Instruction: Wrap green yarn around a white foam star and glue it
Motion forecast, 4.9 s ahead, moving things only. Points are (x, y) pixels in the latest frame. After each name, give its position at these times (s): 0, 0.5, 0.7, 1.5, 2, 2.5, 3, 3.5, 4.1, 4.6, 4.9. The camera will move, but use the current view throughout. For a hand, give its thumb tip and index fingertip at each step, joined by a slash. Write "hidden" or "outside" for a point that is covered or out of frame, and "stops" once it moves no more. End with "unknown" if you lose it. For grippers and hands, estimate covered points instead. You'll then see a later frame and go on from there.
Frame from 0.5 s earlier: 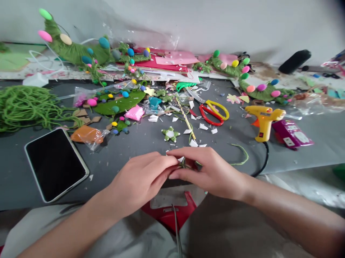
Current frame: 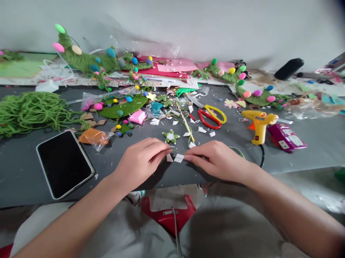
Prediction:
yarn-wrapped white foam star: (171, 137) (167, 139) (162, 139) (160, 137) (160, 133) (165, 134) (168, 136) stops
green yarn strand: (239, 151) (201, 157) (206, 158) stops
yellow hot glue gun: (260, 122) (260, 122) (260, 122) (260, 122) (260, 122) (261, 119) (222, 123) (184, 131) (186, 131) (185, 134) (185, 134)
left hand: (166, 150)/(171, 148) (164, 146)/(165, 132) (159, 146)/(160, 131) (157, 145)/(156, 131) (158, 141)/(157, 129) (163, 141)/(162, 130) (165, 142)/(165, 132) (164, 143)/(164, 127) stops
right hand: (188, 157)/(187, 162) (190, 149)/(190, 151) (190, 138)/(183, 132) (225, 110)/(229, 123) (236, 149)/(251, 154) (253, 123)/(260, 132) (212, 134)/(216, 141) (187, 143)/(192, 150) (187, 143)/(186, 146) (187, 146)/(189, 150) (186, 146)/(189, 150)

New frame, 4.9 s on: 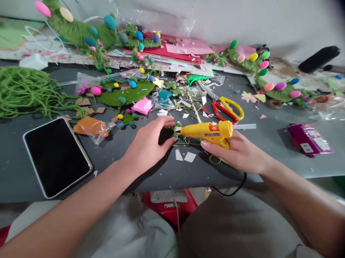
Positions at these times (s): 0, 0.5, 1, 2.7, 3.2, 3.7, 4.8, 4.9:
yarn-wrapped white foam star: (178, 131) (178, 130) (178, 130) (180, 130) (178, 127) (184, 132) (198, 146) (199, 146)
yellow hot glue gun: (211, 133) (214, 134) (217, 134) hidden (287, 122) stops
left hand: (173, 138)/(174, 120) (173, 138)/(174, 120) (174, 137)/(174, 120) (175, 137)/(176, 124) (174, 137)/(173, 119) (182, 142)/(177, 123) (193, 150)/(194, 143) (193, 150)/(195, 144)

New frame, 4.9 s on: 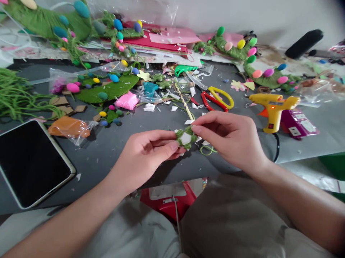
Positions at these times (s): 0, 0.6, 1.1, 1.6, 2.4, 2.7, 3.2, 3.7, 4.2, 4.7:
yarn-wrapped white foam star: (186, 138) (183, 136) (183, 136) (182, 134) (179, 132) (177, 133) (178, 133) (182, 141) stops
green yarn strand: (208, 150) (211, 147) (211, 150) (203, 145) (205, 142) (205, 141) (203, 153) (203, 153) (201, 138) (203, 153)
left hand: (180, 142)/(182, 136) (185, 142)/(181, 132) (177, 139)/(178, 132) (177, 139)/(177, 130) (177, 137)/(175, 129) (179, 136)/(174, 130) (178, 138)/(175, 127) (181, 143)/(182, 133) stops
right hand: (195, 127)/(193, 127) (194, 140)/(184, 140) (191, 143)/(181, 143) (192, 150)/(180, 142) (199, 143)/(187, 135) (190, 143)/(189, 125) (197, 141)/(190, 137) (196, 140)/(187, 139) (201, 156)/(184, 151) (202, 160)/(183, 149)

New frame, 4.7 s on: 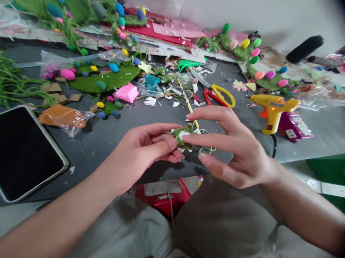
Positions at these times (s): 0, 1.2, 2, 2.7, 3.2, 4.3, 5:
yarn-wrapped white foam star: (184, 136) (180, 135) (180, 140) (184, 136) (183, 136) (181, 133) (178, 133)
left hand: (181, 138)/(184, 128) (180, 143)/(180, 122) (188, 155)/(186, 124) (181, 141)/(179, 124) (179, 141)/(179, 125) (178, 140)/(178, 120) (177, 137)/(179, 118)
right hand: (205, 157)/(186, 144) (198, 145)/(193, 126) (194, 142)/(188, 143) (199, 152)/(185, 147) (199, 157)/(183, 146) (198, 153)/(187, 137) (194, 146)/(183, 135)

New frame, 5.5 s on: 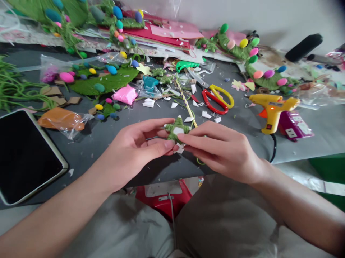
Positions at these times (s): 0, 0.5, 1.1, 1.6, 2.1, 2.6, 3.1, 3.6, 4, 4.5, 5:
yarn-wrapped white foam star: (178, 132) (178, 138) (179, 139) (180, 146) (178, 144) (179, 140) (173, 131) (172, 127) (177, 133) (182, 135) (185, 133)
green yarn strand: (200, 161) (201, 161) (203, 138) (202, 163) (202, 159) (202, 160) (204, 156) (204, 158) (203, 157) (203, 161) (205, 158)
left hand: (177, 143)/(176, 120) (179, 145)/(178, 127) (178, 143)/(181, 129) (177, 149)/(185, 134) (176, 148)/(183, 131) (175, 144)/(180, 126) (172, 135)/(173, 115) (171, 132)/(172, 112) (176, 136)/(175, 117) (180, 139)/(180, 122) (181, 140)/(180, 124)
right hand: (194, 148)/(179, 141) (195, 144)/(184, 143) (197, 151)/(180, 145) (207, 157)/(184, 148) (203, 161)/(183, 152) (198, 148)/(192, 138) (199, 121)/(210, 135) (187, 139)/(185, 130) (189, 137)/(184, 136) (193, 140)/(191, 135) (188, 138)/(195, 133)

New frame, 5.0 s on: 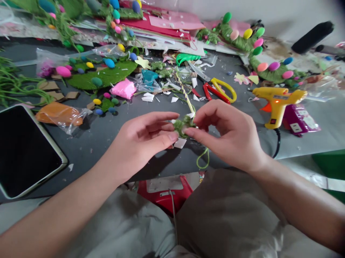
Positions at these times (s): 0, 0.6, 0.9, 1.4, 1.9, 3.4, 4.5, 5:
yarn-wrapped white foam star: (184, 127) (178, 128) (176, 125) (178, 126) (179, 127) (179, 125) (177, 123) (176, 124)
green yarn strand: (205, 152) (206, 149) (205, 149) (206, 150) (206, 150) (200, 129) (205, 149) (203, 153)
left hand: (181, 133)/(180, 117) (176, 130)/(176, 114) (177, 141)/(173, 112) (178, 148)/(176, 113) (180, 152)/(176, 113) (184, 154)/(175, 115) (180, 141)/(174, 114) (178, 135)/(173, 114)
right hand: (188, 132)/(195, 126) (202, 118)/(215, 119) (222, 99)/(224, 117) (222, 97)/(225, 120) (225, 112)/(232, 119) (189, 155)/(184, 156) (219, 109)/(231, 126) (185, 138)/(194, 131)

